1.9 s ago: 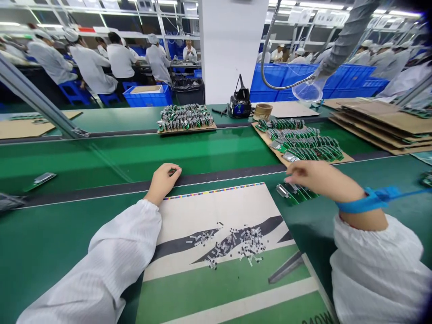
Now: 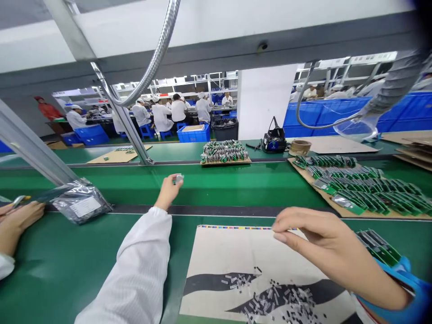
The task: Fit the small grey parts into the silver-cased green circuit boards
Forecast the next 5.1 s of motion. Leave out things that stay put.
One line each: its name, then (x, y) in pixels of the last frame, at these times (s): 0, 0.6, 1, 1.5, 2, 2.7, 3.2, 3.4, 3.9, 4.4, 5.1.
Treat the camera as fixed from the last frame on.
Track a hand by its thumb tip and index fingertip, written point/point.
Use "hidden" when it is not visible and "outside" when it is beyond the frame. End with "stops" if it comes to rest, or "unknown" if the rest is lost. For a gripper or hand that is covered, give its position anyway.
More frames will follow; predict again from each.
silver-cased green circuit board: hidden (305, 251) (315, 280) (310, 282) (307, 281) (307, 279) (302, 280) (300, 278) (296, 278) (293, 265) (409, 234)
small grey strip: (273, 229) (295, 228) (322, 257) (312, 263) (301, 256) (305, 262) (303, 260) hidden hidden hidden hidden
right hand: (278, 233)/(278, 242) (310, 235)/(310, 242) (340, 265)/(356, 294) (338, 275)/(367, 310) (315, 259)/(372, 283) (340, 279)/(365, 253) (324, 267)/(351, 253) (322, 264)/(345, 251) (310, 259)/(337, 254) (296, 257)/(293, 249) (385, 217)/(398, 224)

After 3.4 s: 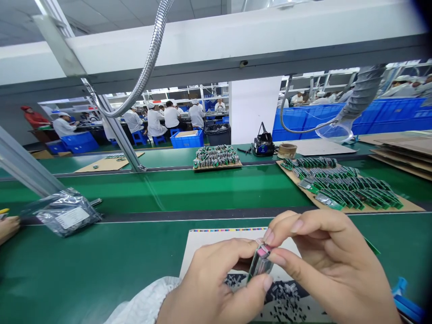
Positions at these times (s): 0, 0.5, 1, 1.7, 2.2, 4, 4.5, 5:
silver-cased green circuit board: (261, 263) (259, 264) (259, 255) (377, 227) (369, 234) hidden hidden (355, 235)
silver-cased green circuit board: (97, 202) (97, 202) (97, 202) (97, 202) (97, 202) (144, 189) (225, 219) (249, 250)
left hand: (259, 278)/(271, 259) (256, 277)/(266, 260) (257, 272)/(262, 243) (205, 199)/(205, 202) (206, 199)/(206, 201) (170, 183)/(168, 182) (233, 214)/(231, 206) (264, 271)/(243, 246)
right hand: (280, 251)/(294, 238) (273, 248)/(290, 241) (267, 249)/(263, 242) (360, 212)/(370, 218) (320, 209)/(327, 214) (256, 232)/(255, 240) unknown

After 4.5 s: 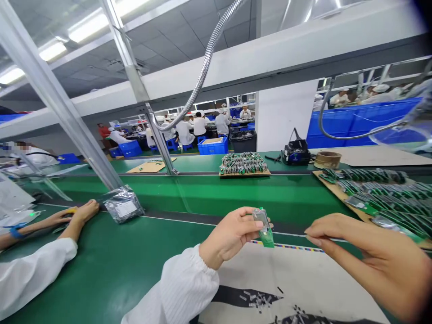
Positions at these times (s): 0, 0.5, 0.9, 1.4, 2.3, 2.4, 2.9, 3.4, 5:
silver-cased green circuit board: (263, 226) (288, 260) (290, 264) (290, 263) (288, 259) (287, 259) (289, 255) (289, 260) hidden
left hand: (267, 222)/(263, 215) (307, 291)/(280, 258) (311, 309)/(278, 263) (311, 308)/(280, 265) (301, 294)/(290, 267) (300, 292)/(291, 267) (302, 286)/(296, 264) (300, 287)/(295, 268) (184, 193)/(175, 192)

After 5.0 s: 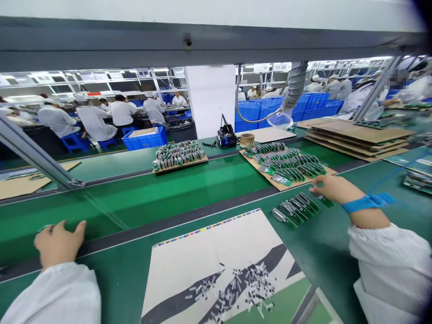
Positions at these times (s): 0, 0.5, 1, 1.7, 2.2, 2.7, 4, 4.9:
silver-cased green circuit board: (46, 229) (69, 224) (79, 218) (95, 207) (170, 213) (188, 229) (199, 283) (198, 286)
small grey strip: hidden hidden (221, 265) (218, 251) (231, 196) (227, 210) (213, 241) hidden
left hand: (92, 218)/(74, 222) (98, 221)/(92, 217) (100, 220)/(97, 219) (82, 199)/(98, 199) (176, 200)/(179, 192) (189, 206)/(197, 203) (235, 277)/(224, 248) (232, 279)/(224, 243)

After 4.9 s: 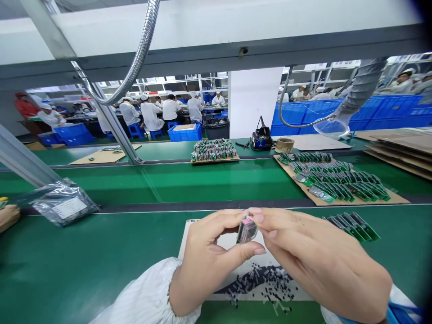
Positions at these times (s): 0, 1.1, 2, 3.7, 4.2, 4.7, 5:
silver-cased green circuit board: hidden hidden hidden (376, 220) (350, 218) stops
silver-cased green circuit board: hidden (146, 191) (146, 191) (146, 191) (146, 191) (156, 192) (160, 190)
left hand: (260, 251)/(259, 220) (263, 248)/(259, 226) (265, 251)/(261, 230) (148, 191)/(146, 192) (140, 192)/(136, 190) (158, 191)/(156, 186) (163, 190)/(162, 188)
right hand: (270, 237)/(257, 248) (268, 229)/(266, 234) (270, 225)/(264, 235) (356, 199)/(375, 212) (240, 257)/(241, 258) (246, 256)/(244, 265) (251, 248)/(244, 257)

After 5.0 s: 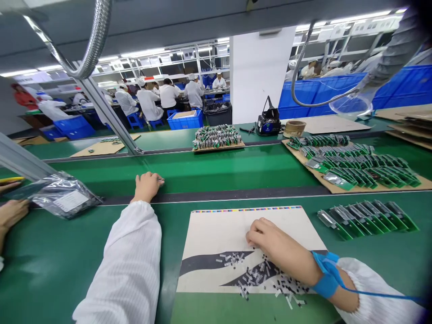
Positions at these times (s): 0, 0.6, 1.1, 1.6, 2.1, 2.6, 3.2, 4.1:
silver-cased green circuit board: (160, 180) (242, 221) (271, 257) (273, 258) stops
small grey strip: hidden (277, 221) (276, 240) (282, 239) (278, 241) (277, 241) (275, 240) hidden
left hand: (164, 180)/(163, 178) (252, 213)/(250, 211) (284, 276)/(280, 264) (288, 289)/(285, 262) (290, 297)/(284, 266) (289, 291)/(287, 266) (282, 278)/(280, 256) (287, 283)/(281, 261)
right hand: (261, 238)/(253, 248) (285, 224)/(281, 229) (294, 246)/(284, 252) (306, 244)/(308, 268) (305, 253)/(295, 259) (303, 254)/(293, 261) (301, 251)/(300, 270) (290, 254)/(296, 250)

